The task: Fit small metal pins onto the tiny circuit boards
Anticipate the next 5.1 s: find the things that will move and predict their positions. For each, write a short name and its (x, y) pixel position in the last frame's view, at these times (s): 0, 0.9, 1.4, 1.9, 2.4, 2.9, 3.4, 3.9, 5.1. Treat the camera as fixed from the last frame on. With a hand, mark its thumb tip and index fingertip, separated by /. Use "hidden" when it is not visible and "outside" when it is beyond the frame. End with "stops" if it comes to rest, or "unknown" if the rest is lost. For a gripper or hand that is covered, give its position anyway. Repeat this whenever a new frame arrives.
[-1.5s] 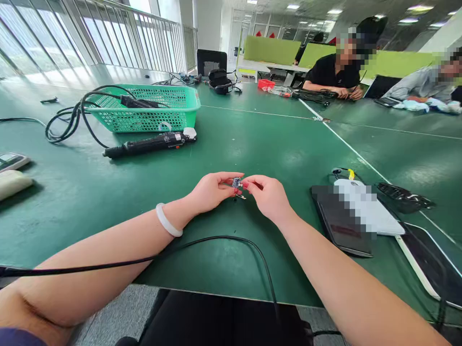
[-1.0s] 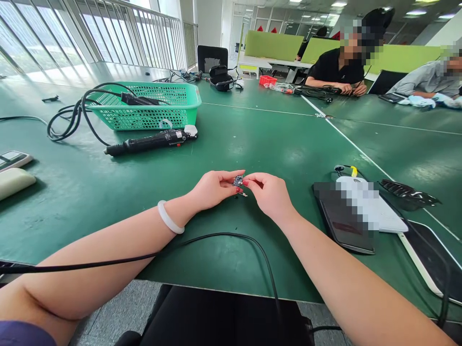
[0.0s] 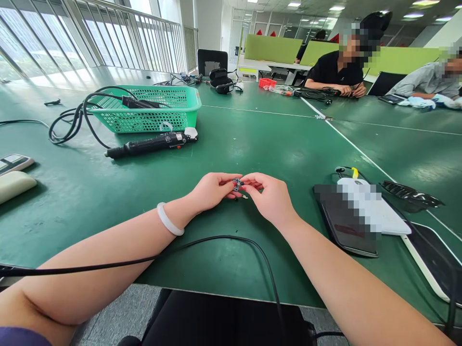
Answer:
tiny circuit board: (238, 184) (238, 183) (238, 182) (238, 184) (237, 183) (227, 174) (235, 180) (234, 177) hidden
left hand: (238, 183)/(244, 177) (241, 191)/(242, 174) (240, 190)/(244, 175) (240, 189)/(245, 176) (241, 189)/(247, 181) (226, 174)/(230, 171) (236, 184)/(239, 176) (233, 180)/(234, 173) (228, 184)/(238, 183)
right hand: (246, 185)/(239, 183) (246, 183)/(242, 182) (244, 186)/(240, 184) (242, 186)/(239, 185) (242, 183)/(240, 186) (237, 192)/(234, 192) (245, 179)/(240, 181) (254, 177)/(240, 171) (251, 193)/(243, 190)

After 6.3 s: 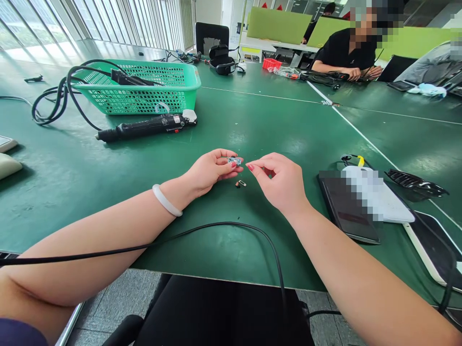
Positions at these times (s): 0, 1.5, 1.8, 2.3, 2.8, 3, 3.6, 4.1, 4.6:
tiny circuit board: (235, 161) (238, 170) (234, 164) (235, 167) stops
small metal pin: (243, 183) (243, 183) (243, 183) (243, 183) (243, 183) (243, 183) (243, 183) (250, 175) (250, 178)
tiny black component: (238, 185) (238, 185) (238, 185) (243, 172) hidden hidden hidden hidden hidden
left hand: (237, 164)/(235, 157) (244, 177)/(244, 170) (233, 165)/(234, 159) (238, 171)/(235, 163) (242, 175)/(234, 165) (242, 176)/(234, 166) (238, 172)/(234, 163) stops
right hand: (251, 167)/(244, 169) (248, 174)/(238, 173) (248, 174)/(243, 172) (248, 170)/(245, 172) (248, 170)/(244, 176) (251, 170)/(246, 180) (248, 173)/(248, 173) (255, 175)/(252, 182) (249, 181)/(243, 185)

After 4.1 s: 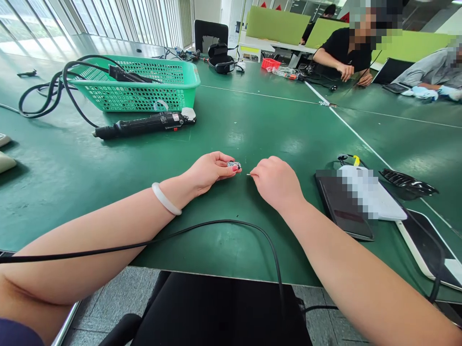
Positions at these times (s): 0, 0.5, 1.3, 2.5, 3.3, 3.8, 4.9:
tiny circuit board: (234, 165) (234, 167) (236, 169) (237, 173) (243, 166) (246, 161) hidden
small metal pin: (249, 174) (249, 177) (248, 182) (242, 174) (246, 166) (251, 161) hidden
left hand: (238, 170)/(233, 162) (238, 171)/(232, 162) (240, 176)/(236, 166) (241, 182)/(238, 170) (243, 183)/(241, 158) (241, 183)/(239, 156) (171, 149)/(166, 148)
right hand: (254, 173)/(251, 181) (248, 180)/(242, 184) (257, 182)/(253, 186) (247, 171)/(242, 177) (250, 171)/(246, 166) (252, 166)/(248, 162) (250, 163)/(250, 159)

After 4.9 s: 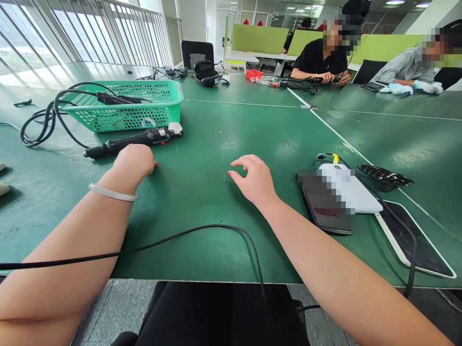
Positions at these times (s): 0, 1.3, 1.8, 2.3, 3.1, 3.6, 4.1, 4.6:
tiny circuit board: hidden hidden hidden hidden (207, 158) (213, 167) (221, 173) (226, 177)
left hand: (158, 164)/(153, 163) (144, 162)/(146, 161) (226, 168)/(231, 169) (202, 148)/(208, 149) (209, 157)/(216, 150) (213, 167)/(220, 159) (224, 183)/(230, 166) (229, 188)/(238, 172)
right hand: (231, 171)/(231, 167) (236, 169)/(234, 174) (242, 173)/(236, 175) (237, 169)/(238, 161) (256, 185)/(240, 178) (229, 194)/(222, 184) (237, 178)/(232, 183) (234, 177)/(231, 176)

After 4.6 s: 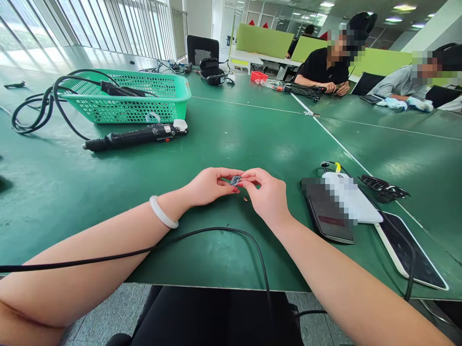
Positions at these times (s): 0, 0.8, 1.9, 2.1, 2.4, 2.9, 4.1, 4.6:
tiny circuit board: (235, 180) (235, 181) (229, 174) (232, 177) (230, 177) (220, 166) (229, 173) (230, 173)
left hand: (238, 191)/(247, 176) (235, 188)/(246, 176) (229, 175)/(232, 169) (235, 181)/(233, 174) (235, 181)/(233, 173) (221, 167)/(221, 163) (235, 175)/(228, 173) (237, 175)/(228, 173)
right hand: (243, 180)/(241, 179) (244, 181)/(241, 178) (241, 176)/(235, 177) (239, 176)/(233, 176) stops

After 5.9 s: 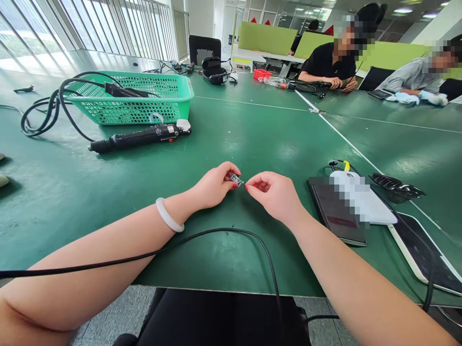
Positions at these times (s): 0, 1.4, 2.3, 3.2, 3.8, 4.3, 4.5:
right hand: (249, 188)/(247, 190) (247, 180)/(233, 174) (242, 180)/(239, 181) (248, 178)/(246, 182) (249, 175)/(246, 177) (249, 181)/(249, 183) (250, 180)/(249, 183)

